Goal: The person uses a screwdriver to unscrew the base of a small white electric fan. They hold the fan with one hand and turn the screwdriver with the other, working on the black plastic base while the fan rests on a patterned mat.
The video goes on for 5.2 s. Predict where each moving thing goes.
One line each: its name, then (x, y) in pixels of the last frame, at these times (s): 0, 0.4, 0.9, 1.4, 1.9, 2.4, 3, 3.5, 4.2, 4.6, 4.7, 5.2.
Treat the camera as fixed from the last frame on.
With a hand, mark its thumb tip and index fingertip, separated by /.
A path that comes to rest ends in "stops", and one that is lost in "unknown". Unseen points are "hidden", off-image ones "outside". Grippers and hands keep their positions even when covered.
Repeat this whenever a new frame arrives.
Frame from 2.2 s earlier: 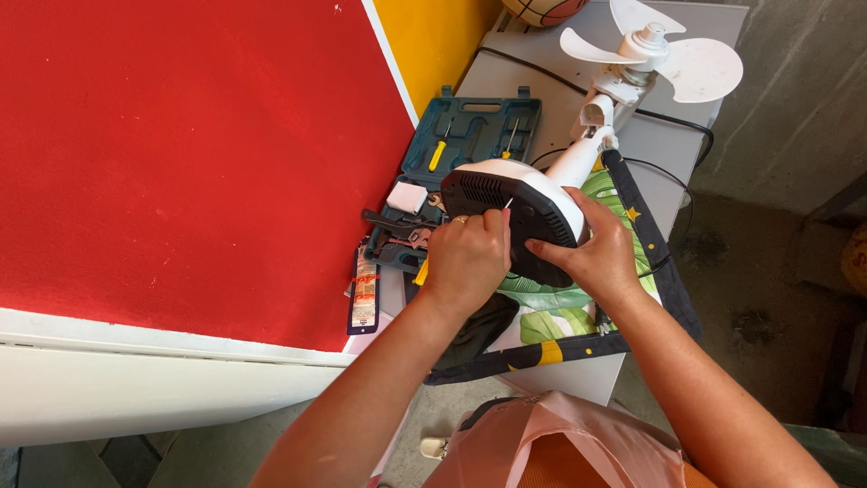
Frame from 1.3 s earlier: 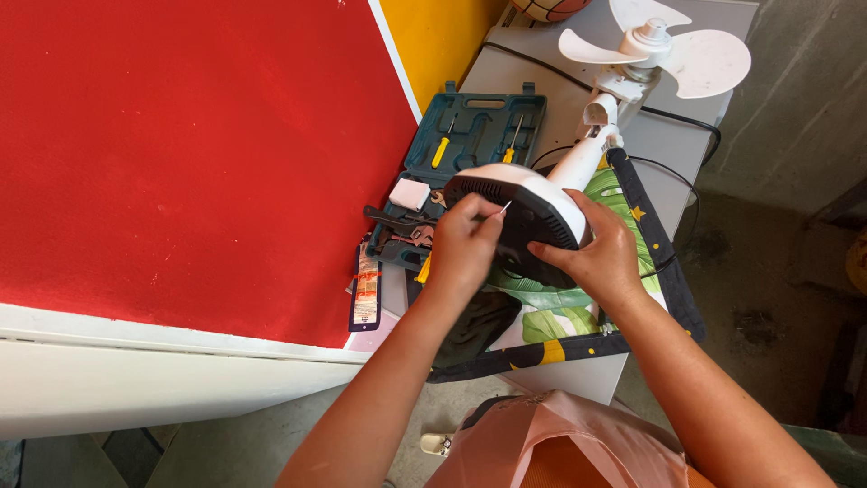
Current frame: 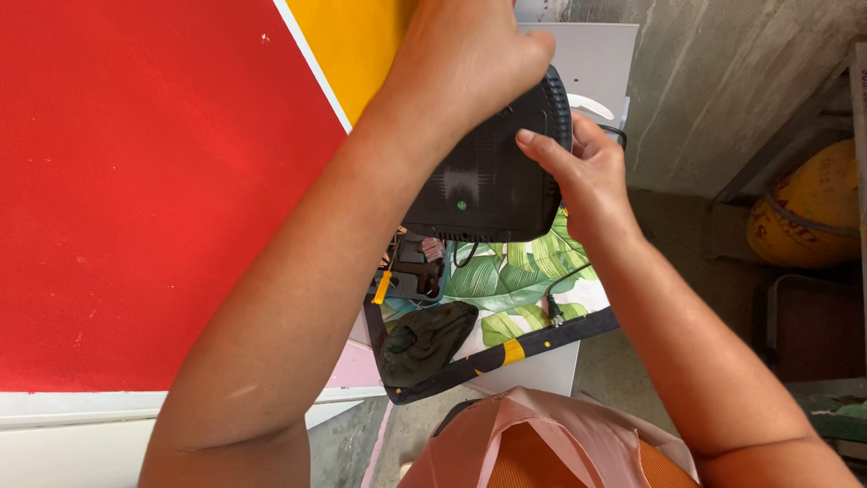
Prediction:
small white electric fan with black base: (501, 156) (505, 190) (503, 193) (501, 193) (512, 150) (506, 177) (495, 180) (494, 178) (494, 180) (493, 185) (492, 188) (489, 196)
small yellow-handled screwdriver: hidden hidden (456, 252) (456, 199) (456, 137) (421, 208) (431, 233) (442, 224) (423, 256) (445, 242) (450, 250) (477, 274)
left hand: (527, 38)/(517, 5) (445, 243)/(448, 229) (457, 268)/(459, 251) (467, 253)/(467, 242) (477, 132)/(452, 162) (432, 200)/(425, 222) (427, 218)/(443, 215) (447, 229)/(438, 251) (432, 239)/(455, 254) (446, 263)/(437, 267) (451, 271)/(442, 272) (480, 285)/(472, 297)
right hand: (530, 137)/(532, 124) (479, 263)/(510, 215) (481, 272)/(510, 231) (492, 260)/(510, 231) (504, 188)/(516, 191) (472, 236)/(485, 191) (479, 246)/(495, 202) (481, 249)/(495, 200) (479, 259)/(492, 207) (479, 267)/(492, 211) (482, 272)/(495, 216) (495, 282)/(508, 235)

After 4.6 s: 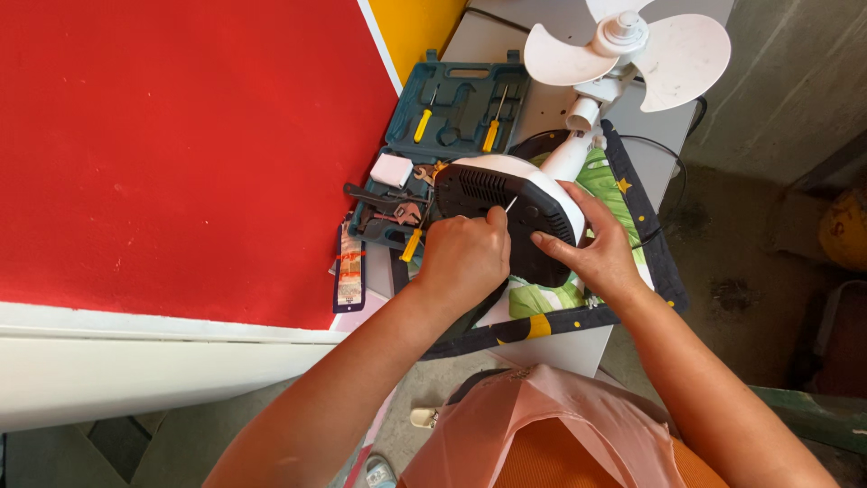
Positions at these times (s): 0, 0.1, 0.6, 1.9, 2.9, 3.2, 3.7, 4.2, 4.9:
small white electric fan with black base: (566, 157) (563, 162) (553, 171) (515, 181) (515, 175) (508, 183) (515, 178) (520, 174) (527, 171)
small yellow-handled screwdriver: (507, 210) (509, 220) (531, 249) (524, 273) (500, 258) (505, 257) (504, 266) (509, 259) (516, 260)
left hand: (504, 233)/(493, 235) (508, 242)/(497, 241) (533, 261)/(521, 272) (534, 258)/(525, 259) (506, 251)/(512, 249) (500, 249)/(519, 274) (493, 267)/(523, 277) (511, 268)/(522, 268) (508, 270)/(528, 278)
right hand: (536, 242)/(558, 186) (536, 248)/(559, 192) (542, 262)/(566, 214) (540, 252)/(535, 196) (532, 246)/(539, 210) (516, 251)/(504, 229) (511, 238)/(502, 227) (530, 233)/(526, 222) (525, 234)/(527, 225)

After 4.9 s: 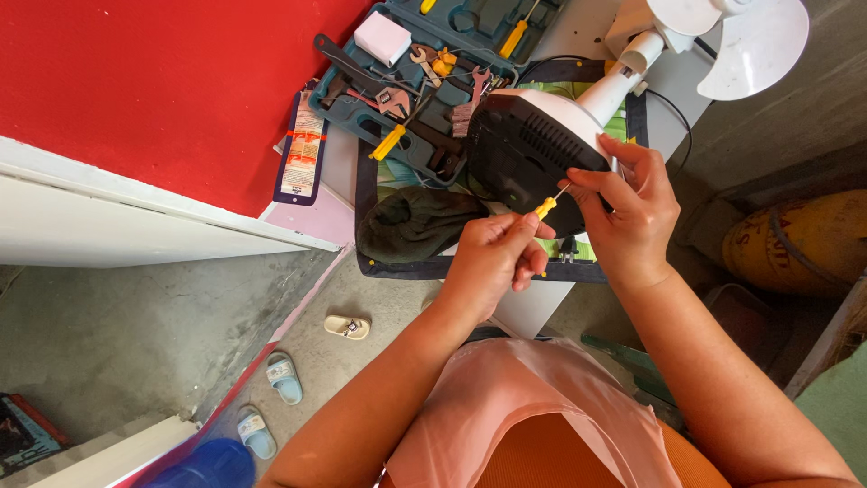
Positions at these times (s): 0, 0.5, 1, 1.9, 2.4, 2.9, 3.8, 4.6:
left hand: (533, 219)/(549, 233) (549, 216)/(560, 219) (552, 203)/(565, 223) (537, 204)/(563, 224) (560, 221)/(543, 209) (540, 193)/(569, 211) (561, 206)/(558, 213) (547, 191)/(562, 210)
right hand: (566, 181)/(577, 169) (576, 174)/(580, 161) (573, 167)/(596, 138) (566, 179)/(576, 163) (555, 184)/(568, 167) (571, 173)/(595, 142) (571, 179)/(605, 124) (572, 180)/(602, 125)

